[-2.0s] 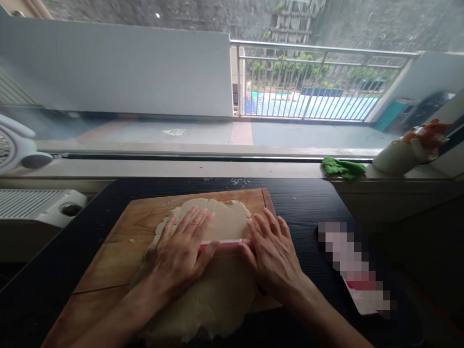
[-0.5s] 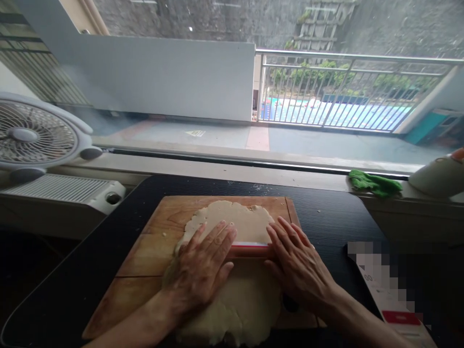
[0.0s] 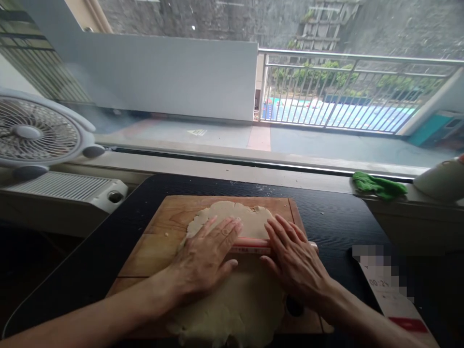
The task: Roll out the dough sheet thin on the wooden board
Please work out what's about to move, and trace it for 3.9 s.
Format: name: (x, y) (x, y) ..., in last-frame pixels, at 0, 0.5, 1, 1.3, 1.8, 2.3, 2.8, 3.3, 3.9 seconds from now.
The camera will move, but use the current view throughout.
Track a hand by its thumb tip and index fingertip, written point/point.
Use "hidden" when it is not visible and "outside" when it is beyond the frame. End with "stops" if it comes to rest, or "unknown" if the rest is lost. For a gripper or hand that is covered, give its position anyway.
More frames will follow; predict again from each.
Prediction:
pink and white rolling pin: (251, 246) (250, 242) (248, 235) (247, 207) (244, 204) (245, 204) (246, 209) (247, 208) (248, 234)
left hand: (238, 249)/(244, 221) (233, 245)/(243, 221) (229, 238)/(237, 215) (235, 194)/(235, 182) (232, 196)/(234, 186) (233, 196)/(235, 184) (232, 203)/(235, 188) (233, 201)/(234, 189) (234, 218)/(234, 203)
right hand: (264, 245)/(265, 219) (263, 246)/(261, 221) (261, 245)/(259, 217) (260, 197)/(263, 184) (257, 201)/(260, 185) (255, 204)/(259, 186) (254, 211)/(257, 191) (254, 209)/(257, 193) (270, 217)/(271, 202)

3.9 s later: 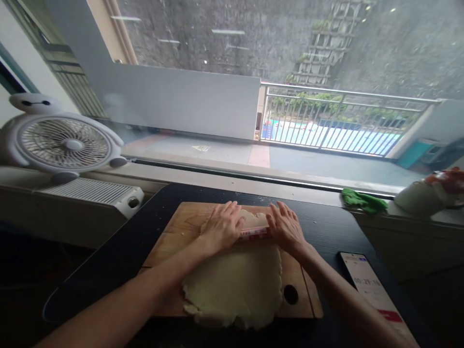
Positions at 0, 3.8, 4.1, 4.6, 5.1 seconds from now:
pink and white rolling pin: (252, 233) (245, 242) (254, 238) (259, 236) (247, 243)
left hand: (241, 219)/(240, 208) (229, 217)/(230, 208) (239, 208)/(241, 203) (250, 200)/(251, 197) (237, 207)/(237, 198)
right hand: (270, 219)/(271, 207) (262, 258)/(265, 255) (273, 265)/(268, 256) (281, 269)/(277, 255) (268, 276)/(265, 265)

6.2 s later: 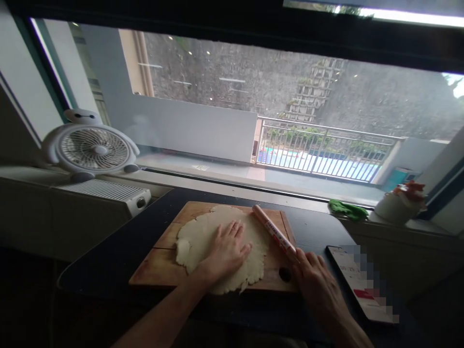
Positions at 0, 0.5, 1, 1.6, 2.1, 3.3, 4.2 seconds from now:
pink and white rolling pin: (276, 233) (277, 231) (272, 233) (272, 233) (271, 232) (240, 239) (242, 242)
left hand: (250, 242)/(245, 224) (249, 246)/(243, 226) (177, 244)/(170, 251) (182, 236)/(184, 230) (189, 248)/(191, 229) (242, 207)/(239, 201) (249, 208)/(246, 202)
right hand: (299, 264)/(296, 250) (294, 265)/(291, 253) (291, 265)/(289, 251) (290, 266)/(289, 251) (291, 266)/(289, 252) (249, 271)/(245, 254) (247, 270)/(246, 262)

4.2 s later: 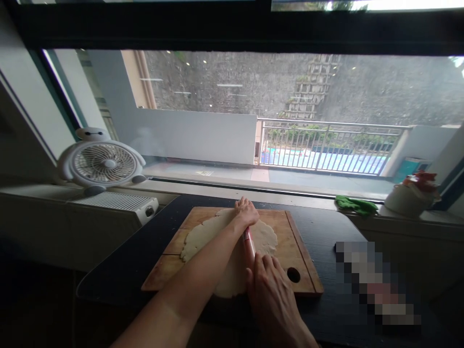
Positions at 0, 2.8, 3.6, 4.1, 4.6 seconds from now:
pink and white rolling pin: (249, 244) (250, 247) (260, 243) (278, 222) (277, 223)
left hand: (253, 210)/(250, 203) (260, 212)/(260, 208) (272, 203)/(269, 196) unknown
right hand: (254, 271)/(252, 264) (255, 277)/(255, 264) (266, 269)/(266, 257) (289, 245)/(289, 249) (290, 247)/(288, 248)

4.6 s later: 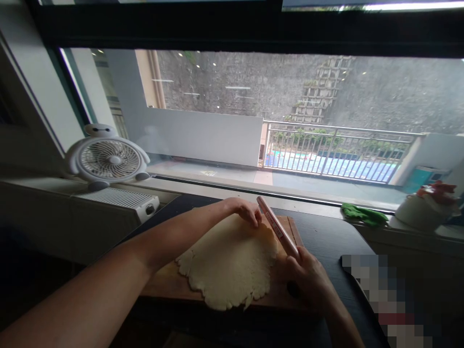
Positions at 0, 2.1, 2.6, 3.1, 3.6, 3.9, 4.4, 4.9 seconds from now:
pink and white rolling pin: (279, 230) (224, 243) (239, 246) (253, 243) (236, 247) (247, 243) (231, 242) (231, 242)
pale dough sheet: (228, 258) (225, 249) stops
left hand: (259, 228)/(260, 226) (216, 218)/(216, 213) (228, 210)/(227, 209) (247, 203)/(246, 200) (222, 210)/(222, 202) (243, 201)/(244, 194) (233, 210)/(233, 203) (229, 211)/(228, 203)
right hand: (292, 258)/(289, 259) (243, 274)/(236, 261) (262, 283)/(256, 262) (280, 275)/(277, 257) (262, 282)/(257, 270) (266, 275)/(263, 260) (241, 271)/(238, 265) (246, 276)/(239, 259)

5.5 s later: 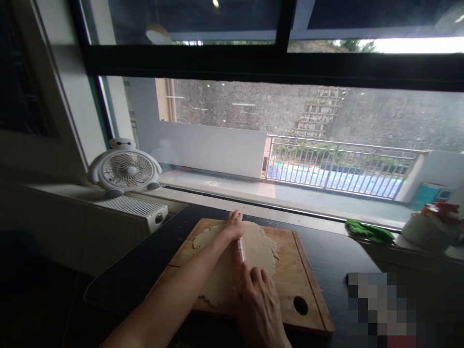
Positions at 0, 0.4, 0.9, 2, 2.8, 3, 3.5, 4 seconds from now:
pink and white rolling pin: (239, 252) (247, 258) (247, 256) (252, 253) (247, 252) (247, 253) (245, 252) (269, 247)
left hand: (243, 222)/(243, 216) (260, 225)/(261, 216) (254, 224)/(251, 213) (253, 224)/(253, 220) (249, 221)/(245, 215) (252, 221)/(247, 215) (249, 222)/(248, 216) (282, 216)/(282, 215)
right hand: (245, 289)/(241, 265) (249, 290)/(250, 274) (249, 289)/(244, 262) (260, 283)/(253, 261) (259, 283)/(253, 263) (257, 286)/(255, 267) (250, 289)/(250, 266) (282, 273)/(279, 264)

